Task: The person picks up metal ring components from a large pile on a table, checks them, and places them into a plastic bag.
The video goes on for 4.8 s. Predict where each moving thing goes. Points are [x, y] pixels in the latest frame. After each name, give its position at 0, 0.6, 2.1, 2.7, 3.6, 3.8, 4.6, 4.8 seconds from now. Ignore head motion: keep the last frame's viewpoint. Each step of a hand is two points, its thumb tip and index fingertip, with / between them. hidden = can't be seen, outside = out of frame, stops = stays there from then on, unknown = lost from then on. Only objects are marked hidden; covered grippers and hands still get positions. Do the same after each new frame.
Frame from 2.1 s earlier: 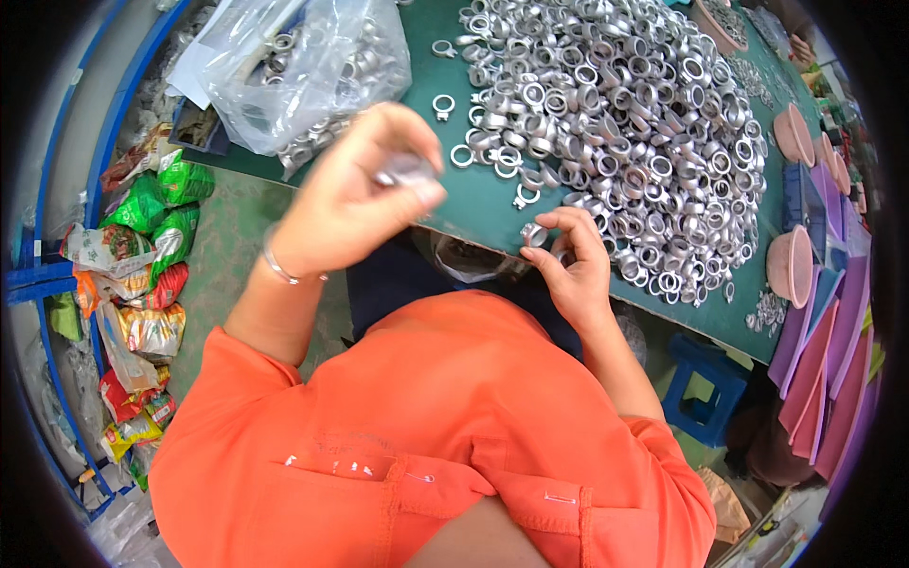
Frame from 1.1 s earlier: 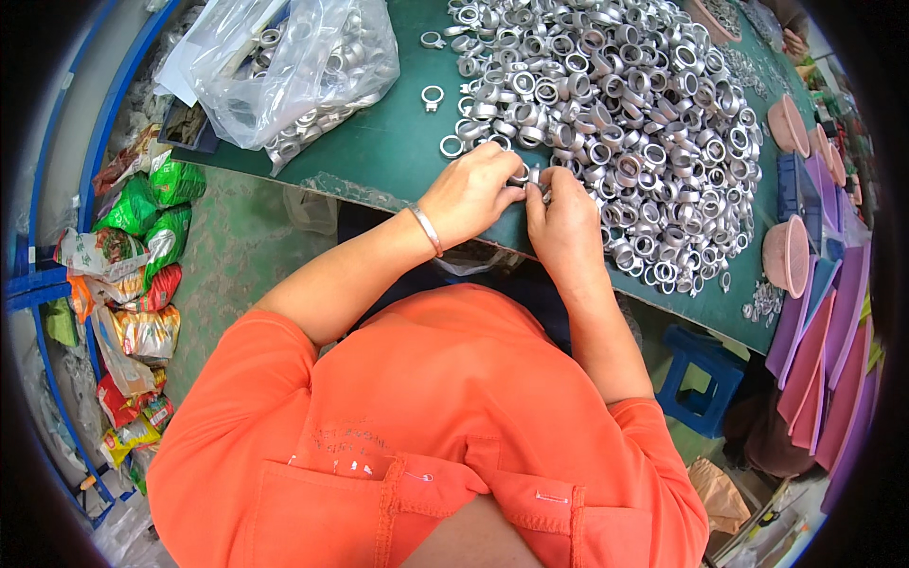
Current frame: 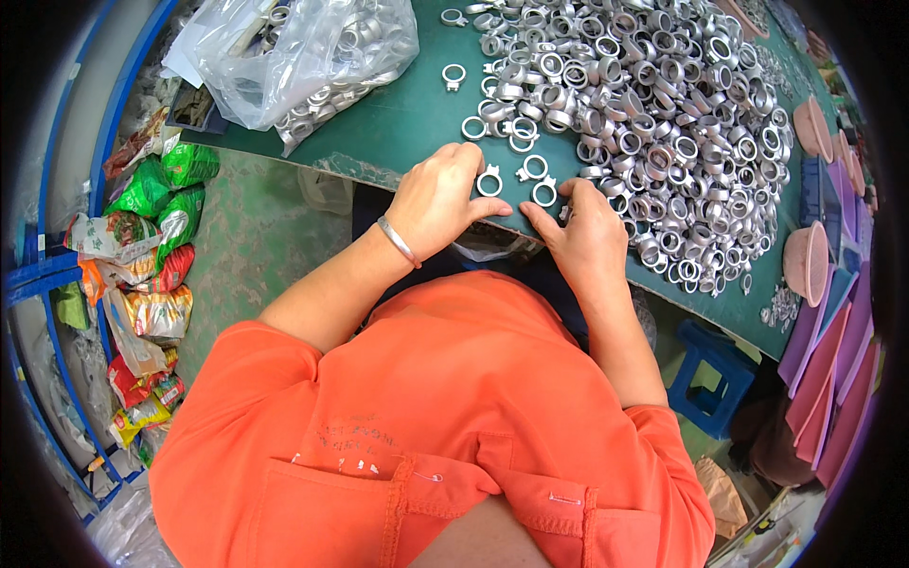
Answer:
silver metal ring: [468, 192] [479, 202] [492, 233] [475, 229] hidden hidden hidden hidden
silver metal ring: [565, 213] [572, 214] [525, 225] hidden hidden hidden hidden hidden
silver metal ring: [489, 183] [510, 202] hidden hidden hidden hidden hidden hidden
left hand: [503, 205]/[474, 173] [493, 210]/[516, 186] [487, 179]/[529, 207] [473, 198]/[488, 217] [442, 114]/[463, 106] outside [514, 149]/[517, 133] [514, 172]/[516, 163]
right hand: [530, 206]/[566, 195] [544, 201]/[564, 184] [504, 228]/[496, 204] [544, 213]/[564, 189] [597, 185]/[598, 156] [602, 178]/[589, 159] [549, 213]/[594, 167] [550, 219]/[596, 172]

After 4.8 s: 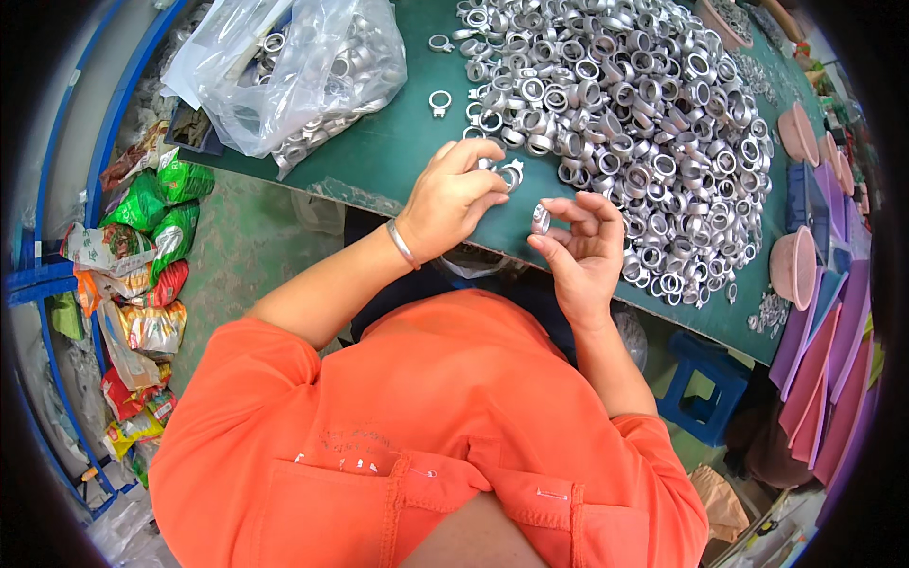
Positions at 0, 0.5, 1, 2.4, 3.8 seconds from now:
silver metal ring: [486, 166] [509, 207] [510, 213] hidden hidden
left hand: [499, 194]/[500, 186] [492, 206]/[501, 192] [488, 207]/[499, 216] [488, 198]/[481, 171] [466, 170]/[461, 157]
right hand: [533, 239]/[577, 192] [526, 235]/[580, 187] [516, 235]/[536, 209] [520, 236]/[544, 211] [507, 194]/[523, 187]

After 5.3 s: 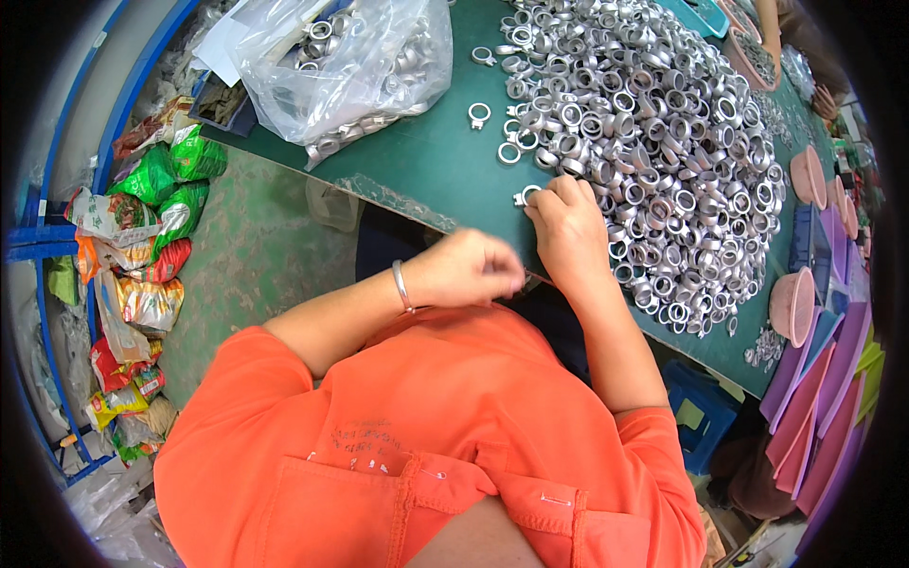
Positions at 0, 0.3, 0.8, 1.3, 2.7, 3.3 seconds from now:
silver metal ring: [530, 196] [542, 224] [557, 228] [566, 241] hidden hidden
silver metal ring: [508, 152] [508, 154] [523, 199] hidden hidden hidden
left hand: [512, 277]/[513, 275] [503, 170]/[500, 156] [515, 214]/[517, 174] [364, 49]/[352, 20] [552, 157]/[555, 86] [522, 249]/[541, 194]
right hand: [540, 212]/[538, 205] [544, 241]/[549, 233] [554, 245]/[574, 231] [573, 255]/[581, 233] [595, 186]/[602, 183] [543, 246]/[552, 236]

